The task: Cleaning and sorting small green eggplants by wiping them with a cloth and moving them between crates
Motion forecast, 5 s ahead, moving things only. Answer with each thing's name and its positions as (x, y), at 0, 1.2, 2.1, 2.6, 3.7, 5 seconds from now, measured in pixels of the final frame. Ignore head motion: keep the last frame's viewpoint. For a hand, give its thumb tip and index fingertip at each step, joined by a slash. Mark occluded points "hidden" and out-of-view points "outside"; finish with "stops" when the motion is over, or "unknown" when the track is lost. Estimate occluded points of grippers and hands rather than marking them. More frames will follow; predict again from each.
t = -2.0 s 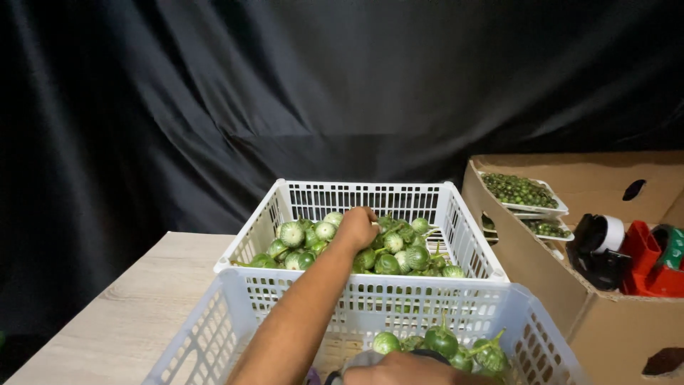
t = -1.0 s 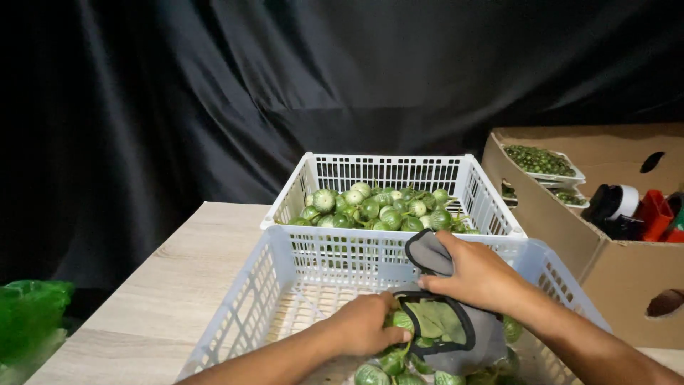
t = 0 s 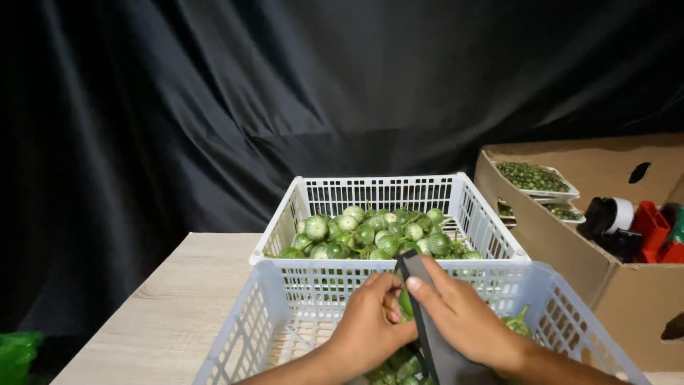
grey and green cloth: (440, 342) (421, 339) (420, 344) (434, 344) (422, 341) (425, 343)
round glossy green eggplant: (406, 304) (386, 296) (391, 304) (400, 304) (392, 290) (399, 303)
left hand: (417, 321)/(404, 305) (390, 316)/(383, 295) (401, 328)/(389, 304) (410, 331)/(395, 300) (397, 309)/(391, 264) (404, 324)/(403, 287)
right hand: (412, 282)/(401, 278) (392, 271)/(376, 276) (396, 274)/(376, 281) (404, 265)/(389, 275) (400, 263)/(411, 245) (405, 260)/(417, 247)

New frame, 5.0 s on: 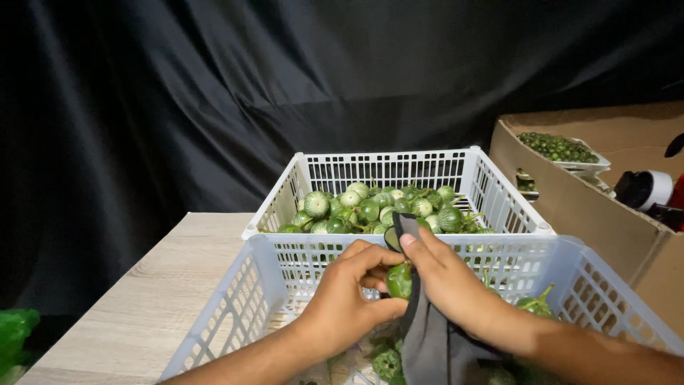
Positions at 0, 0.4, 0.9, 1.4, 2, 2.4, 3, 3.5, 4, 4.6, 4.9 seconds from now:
grey and green cloth: (430, 326) (449, 325) (429, 331) (452, 335) (434, 332) (462, 343) (432, 332) (461, 341) (443, 334) (437, 333) (444, 339)
round glossy green eggplant: (400, 281) (414, 276) (400, 279) (422, 296) (404, 283) (429, 311) (404, 278) (429, 308) (410, 288) (403, 282) (411, 297)
left hand: (405, 304)/(405, 263) (411, 298)/(414, 240) (416, 308)/(406, 255) (415, 313)/(403, 279) (417, 311)/(407, 266) (423, 340)/(432, 282) (413, 303)/(403, 256) (426, 334)/(440, 284) (416, 316)/(414, 265) (412, 298)/(400, 271) (418, 321)/(411, 275)
right hand: (407, 233)/(422, 222) (415, 226)/(398, 244) (407, 235)/(415, 224) (410, 234)/(398, 256) (405, 235)/(391, 247) (397, 241)/(400, 276) (406, 232)/(420, 221) (404, 236)/(401, 270) (402, 238)/(394, 238) (403, 240)/(404, 230) (400, 245)/(393, 242)

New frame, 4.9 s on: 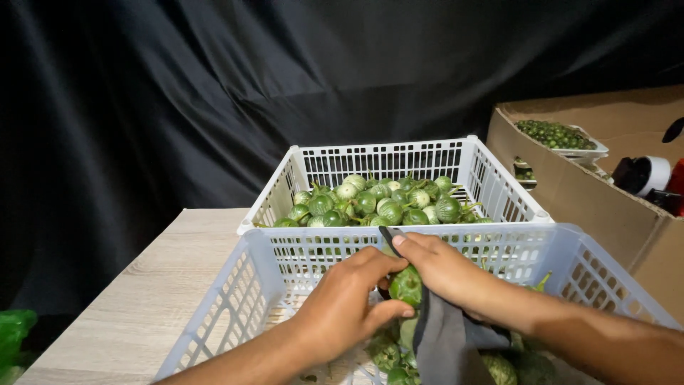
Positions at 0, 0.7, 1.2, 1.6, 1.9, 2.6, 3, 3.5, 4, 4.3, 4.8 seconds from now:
grey and green cloth: (440, 329) (467, 340) (467, 339) (473, 333) (472, 330) (471, 324) (469, 319) (471, 323) (465, 314) (432, 306) (443, 310)
round glossy green eggplant: (406, 288) (431, 313) (431, 318) (432, 320) (431, 322) (428, 323) (428, 318) (431, 315) (434, 305) (407, 263) (406, 270)
left hand: (413, 312)/(405, 266) (427, 336)/(440, 292) (429, 343)/(440, 296) (430, 343)/(443, 293) (429, 342)/(443, 294) (418, 342)/(439, 300) (422, 329)/(438, 294) (427, 336)/(438, 293) (437, 331)/(427, 286) (411, 289)/(404, 243) (417, 298)/(405, 250)
right hand: (394, 236)/(388, 234) (389, 246)/(382, 277) (389, 247)/(380, 277) (387, 249)/(376, 282) (386, 250)/(376, 280) (382, 253)/(393, 281) (384, 247)/(393, 274) (387, 245)/(385, 276) (394, 222)/(379, 257) (405, 215)/(379, 242) (403, 217)/(391, 242)

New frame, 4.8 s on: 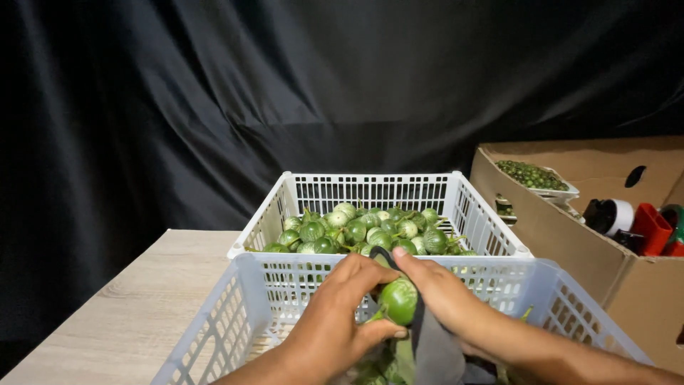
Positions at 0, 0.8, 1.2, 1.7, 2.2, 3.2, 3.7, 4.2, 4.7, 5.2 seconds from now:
grey and green cloth: (433, 342) (407, 349) (456, 352) (421, 336) (415, 341) (427, 362) (426, 380) (431, 379) (433, 364) (432, 359)
round glossy green eggplant: (399, 301) (384, 304) (429, 344) (395, 260) (373, 249) (359, 269) (281, 225) (285, 239) stops
small green eggplant with stem: hidden hidden hidden (370, 384) (370, 384) (370, 384) (370, 384) (370, 384) (362, 371) (373, 367)
left hand: (409, 329)/(398, 281) (386, 325)/(378, 293) (421, 361)/(430, 315) (406, 289)/(387, 246) (384, 274)/(373, 251) (375, 283)/(373, 265) (299, 228)/(285, 217) (303, 229)/(284, 203) outside/(365, 347) outside/(364, 350)
right hand: (395, 248)/(382, 272) (382, 274)/(371, 276) (382, 266)/(374, 299) (416, 227)/(359, 272) (384, 274)/(369, 275) (373, 291)/(406, 307) (363, 340)/(387, 349) (373, 331)/(383, 342) (382, 289)/(390, 271) (381, 283)/(378, 271)

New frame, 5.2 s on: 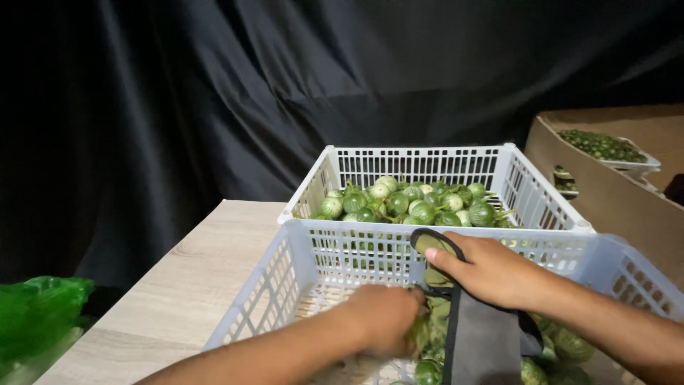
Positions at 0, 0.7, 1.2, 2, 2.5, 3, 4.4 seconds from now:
grey and green cloth: (479, 326) (472, 295) (447, 311) (468, 318) (457, 327) (471, 321) (453, 323)
small green eggplant with stem: (419, 329) (418, 236) (425, 248) (437, 270) (417, 267) (440, 269) (422, 254)
left hand: (416, 352)/(409, 314) (419, 257)/(412, 223) (412, 252)/(414, 229) (438, 294)/(434, 262) (418, 277)/(420, 259) (451, 295)/(438, 258) (424, 274)/(417, 252)
right hand: (428, 251)/(424, 241) (448, 190)/(461, 192) (434, 238)/(414, 212) (442, 228)/(434, 248) (425, 246)/(411, 242) (434, 227)/(413, 248) (423, 240)/(408, 239)

